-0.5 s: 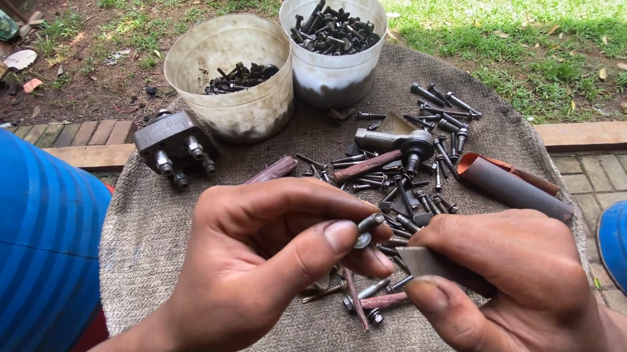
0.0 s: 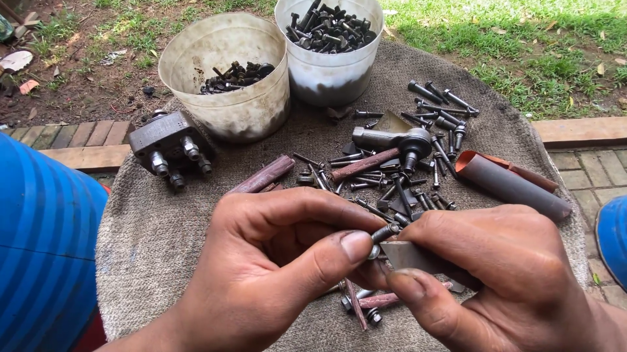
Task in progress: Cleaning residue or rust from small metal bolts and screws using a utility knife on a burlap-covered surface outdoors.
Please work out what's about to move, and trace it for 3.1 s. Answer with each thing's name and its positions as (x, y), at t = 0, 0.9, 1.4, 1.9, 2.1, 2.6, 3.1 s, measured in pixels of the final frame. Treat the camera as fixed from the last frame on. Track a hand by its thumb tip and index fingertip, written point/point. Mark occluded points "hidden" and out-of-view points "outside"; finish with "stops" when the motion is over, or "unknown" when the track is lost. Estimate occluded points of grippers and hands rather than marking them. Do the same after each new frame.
small flange-head metal bolt: (381, 238) (378, 255) (378, 246) (366, 210) (363, 208) (352, 222) (363, 231)
flat metal utility knife blade: (424, 261) (431, 268) (427, 264) (435, 244) (415, 244) hidden hidden
left hand: (364, 246)/(381, 232) (363, 255)/(386, 247) (366, 249)/(381, 238) (355, 225)/(355, 213) (369, 229)/(354, 209) (360, 235)/(331, 216) (365, 253)/(348, 242)
right hand: (402, 285)/(398, 275) (411, 292)/(426, 294) (409, 286)/(406, 289) (413, 262)/(411, 256) (400, 265)/(399, 253) (438, 223)/(405, 231) (438, 207)/(407, 226)

